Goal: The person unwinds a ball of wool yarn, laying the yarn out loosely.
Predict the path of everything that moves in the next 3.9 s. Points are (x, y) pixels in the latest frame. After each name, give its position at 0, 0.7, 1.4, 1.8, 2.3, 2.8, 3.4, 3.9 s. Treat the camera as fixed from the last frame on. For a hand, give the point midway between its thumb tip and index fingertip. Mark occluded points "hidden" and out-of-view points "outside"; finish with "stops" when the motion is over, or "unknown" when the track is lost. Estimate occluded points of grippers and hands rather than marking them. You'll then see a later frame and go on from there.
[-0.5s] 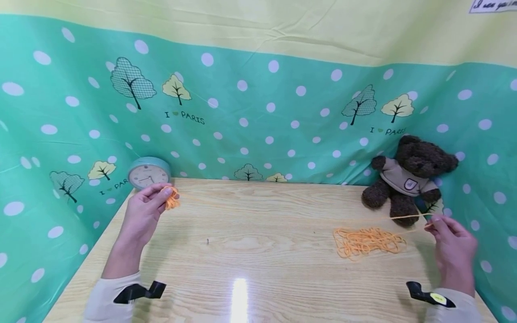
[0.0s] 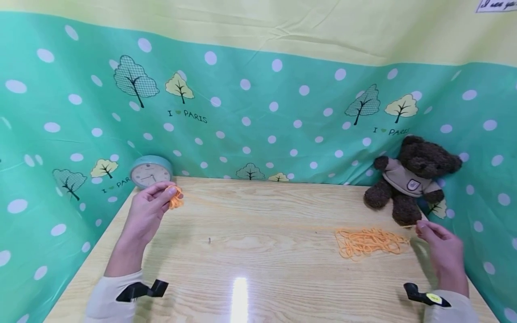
right hand: (418, 224) (390, 201) (313, 191) (284, 195) (259, 198) (236, 205) (219, 210) (214, 217)

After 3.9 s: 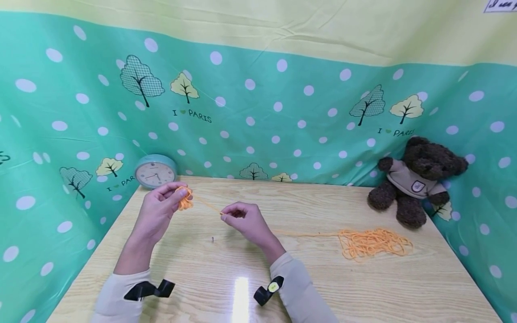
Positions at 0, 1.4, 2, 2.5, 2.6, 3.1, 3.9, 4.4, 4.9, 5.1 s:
right hand: (217, 217) (273, 204) (286, 203) (299, 199) (301, 198) (314, 195) (340, 190) (357, 188) (370, 188) (375, 189)

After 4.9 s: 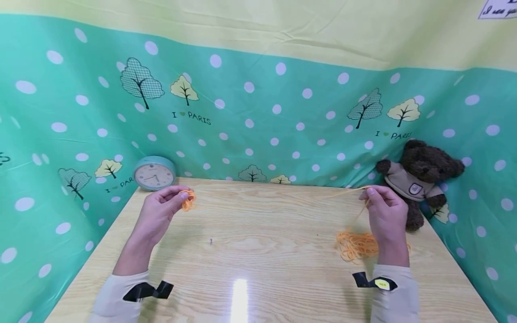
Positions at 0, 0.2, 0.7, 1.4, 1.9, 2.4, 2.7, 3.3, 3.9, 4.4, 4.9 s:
right hand: (367, 190) (372, 191) (388, 198) (405, 204) (420, 205) (427, 208) (431, 212) (430, 226) (411, 235) (406, 233) (358, 208)

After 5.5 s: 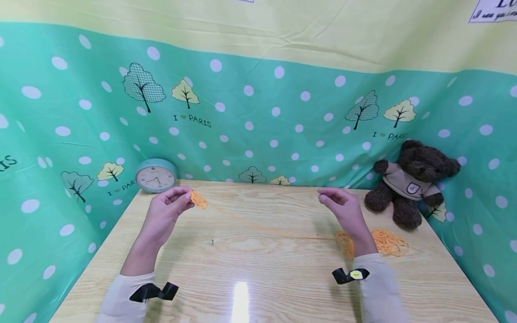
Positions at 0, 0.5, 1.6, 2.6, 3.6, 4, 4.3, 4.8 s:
orange wool yarn: (198, 200) (198, 200) (198, 200) (200, 201) (203, 209) (203, 214) stops
left hand: (186, 194) (186, 194) (186, 194) (188, 195) (195, 202) (202, 206) (202, 213) (201, 211)
right hand: (319, 195) (289, 196) (234, 209) (229, 215) (256, 198) (263, 194) (270, 191) (278, 190)

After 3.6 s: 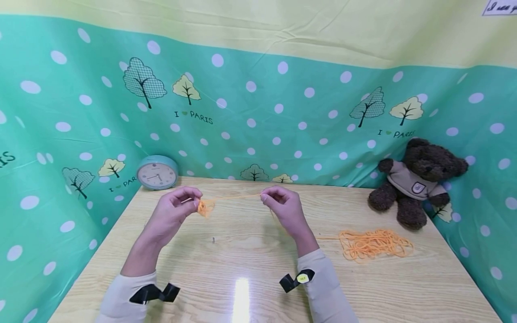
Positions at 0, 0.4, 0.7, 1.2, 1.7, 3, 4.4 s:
orange wool yarn: (204, 207) (204, 213) (205, 215) (205, 213) (209, 201) (216, 216) (206, 209)
left hand: (196, 201) (203, 205) (203, 212) (202, 210) (196, 202) (209, 215) (203, 204)
right hand: (258, 197) (265, 193) (272, 189) (280, 189) (305, 188) (316, 190) (353, 184)

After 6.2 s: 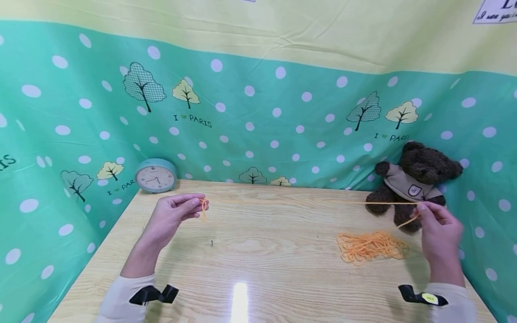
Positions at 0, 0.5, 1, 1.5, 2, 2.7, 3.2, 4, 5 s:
orange wool yarn: (204, 205) (201, 201) (201, 200) (204, 201) (204, 201) (204, 201) (204, 201) (204, 201) (372, 246)
right hand: (420, 205) (428, 221) (415, 232) (422, 229) (388, 205) (307, 193) (270, 202) (242, 224) (280, 206)

